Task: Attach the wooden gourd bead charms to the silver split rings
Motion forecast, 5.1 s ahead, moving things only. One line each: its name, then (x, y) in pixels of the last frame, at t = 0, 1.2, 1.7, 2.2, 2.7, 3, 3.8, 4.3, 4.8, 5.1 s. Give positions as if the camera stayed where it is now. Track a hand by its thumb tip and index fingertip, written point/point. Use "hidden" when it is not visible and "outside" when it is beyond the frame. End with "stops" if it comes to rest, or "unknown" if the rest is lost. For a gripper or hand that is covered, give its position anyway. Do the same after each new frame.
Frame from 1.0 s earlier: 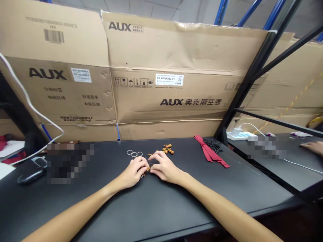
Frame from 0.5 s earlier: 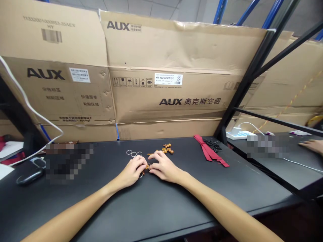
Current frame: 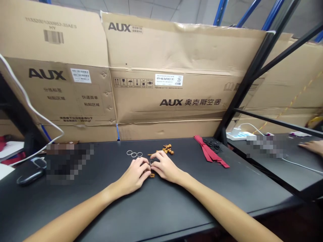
wooden gourd bead charm: (152, 174) (145, 175) (155, 162) (158, 160) (155, 154) stops
silver split ring: (150, 165) (144, 165) (143, 164) (138, 162) hidden hidden hidden hidden (131, 154) (131, 154)
silver split ring: hidden (135, 177) (135, 177) (136, 168) (133, 163) hidden hidden hidden (129, 158) (129, 158)
left hand: (149, 171)/(151, 173) (139, 164)/(144, 165) (135, 172)/(141, 169) (138, 164)/(136, 166) (139, 166)/(140, 154) (139, 165)/(140, 155) (142, 171)/(144, 157) (143, 170)/(142, 158) (145, 180)/(147, 164) (143, 177)/(145, 162)
right hand: (152, 167)/(152, 168) (152, 177)/(154, 177) (159, 162)/(157, 157) (157, 164)/(155, 161) (155, 160)/(157, 147) (156, 158)/(154, 153) (151, 173)/(147, 159) (151, 174)/(147, 160) unknown

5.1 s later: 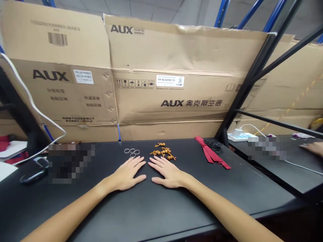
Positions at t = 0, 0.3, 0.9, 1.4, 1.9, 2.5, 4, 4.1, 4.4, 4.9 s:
wooden gourd bead charm: (157, 154) (157, 154) (157, 154) (157, 154) (156, 155) (155, 157) (154, 164) (154, 164) (150, 168) (148, 170)
silver split ring: (130, 158) (130, 158) (130, 158) (130, 158) (130, 158) (130, 158) (143, 167) (142, 167) (145, 167) (146, 168)
left hand: (144, 177)/(146, 163) (147, 184)/(150, 167) (147, 181)/(149, 167) (147, 178)/(149, 166) (147, 179)/(149, 166) (148, 182)/(153, 167) (142, 166)/(141, 171) (141, 166)/(141, 171) (143, 166)/(143, 171) (147, 167)/(146, 174)

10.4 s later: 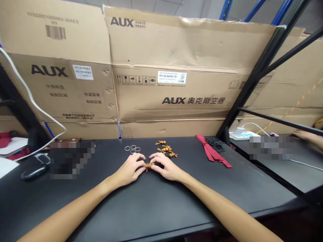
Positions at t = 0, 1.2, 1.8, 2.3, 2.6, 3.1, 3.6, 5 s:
wooden gourd bead charm: (148, 165) (152, 159) (150, 139) stops
silver split ring: (133, 151) (133, 151) (133, 151) (133, 151) (133, 151) (134, 152) (142, 158) (144, 161)
silver split ring: hidden (147, 159) (149, 141) stops
wooden gourd bead charm: hidden hidden (162, 150) (162, 150) (162, 150) (162, 150) (161, 153) (157, 161)
left hand: (144, 167)/(146, 170) (145, 166)/(145, 164) (145, 170)/(147, 160) (145, 170)/(147, 160) (145, 169)/(147, 160) (142, 163)/(140, 156) (144, 167)/(146, 164) (141, 163)/(144, 164)
right hand: (152, 167)/(151, 166) (152, 166)/(153, 163) (150, 173)/(148, 160) (150, 174)/(148, 159) (150, 174)/(148, 159) (152, 167)/(150, 160) (163, 160)/(156, 158) (160, 160)/(155, 161)

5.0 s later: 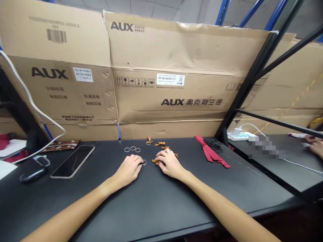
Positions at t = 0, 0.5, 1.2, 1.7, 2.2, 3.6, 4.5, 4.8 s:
wooden gourd bead charm: (156, 162) (153, 164) (153, 166) (148, 167) (151, 171) (153, 168) (149, 169) (153, 162)
left hand: (141, 164)/(144, 165) (142, 164)/(143, 166) (143, 162)/(142, 168) (144, 162)/(143, 168) (147, 164)/(147, 168) (148, 166)/(146, 171) (144, 166)/(143, 169) (144, 167)/(143, 169)
right hand: (159, 161)/(154, 162) (152, 166)/(152, 165) (151, 168)/(151, 169) (149, 169)/(150, 170) (150, 167)/(149, 170) (152, 165)/(153, 166) (150, 173)/(150, 170) (155, 163)/(155, 163)

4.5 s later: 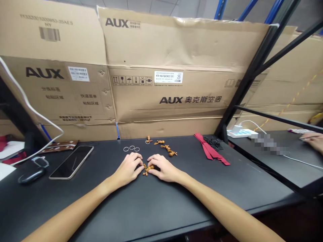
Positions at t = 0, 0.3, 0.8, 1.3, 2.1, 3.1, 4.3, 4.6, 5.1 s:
silver split ring: (144, 165) (144, 164) (143, 165) (143, 164) (143, 165) (141, 147) stops
wooden gourd bead charm: (148, 169) (152, 161) (153, 162) (152, 162) (151, 164) (149, 143) stops
wooden gourd bead charm: (172, 153) (172, 153) (172, 153) (172, 153) (172, 153) (172, 153) (172, 153) (172, 153) (162, 156)
left hand: (143, 166)/(142, 168) (143, 166)/(142, 169) (143, 166)/(142, 169) (143, 166)/(142, 169) (142, 166)/(141, 170) (143, 168)/(144, 161) (145, 179)/(147, 160) (144, 177)/(146, 159) (144, 170)/(142, 156)
right hand: (150, 172)/(149, 169) (154, 162)/(154, 162) (154, 163)/(154, 162) (153, 164)/(154, 163) (151, 165)/(151, 165) (151, 167)/(150, 158) (149, 172)/(148, 157) (152, 165)/(152, 156) (160, 158)/(164, 158)

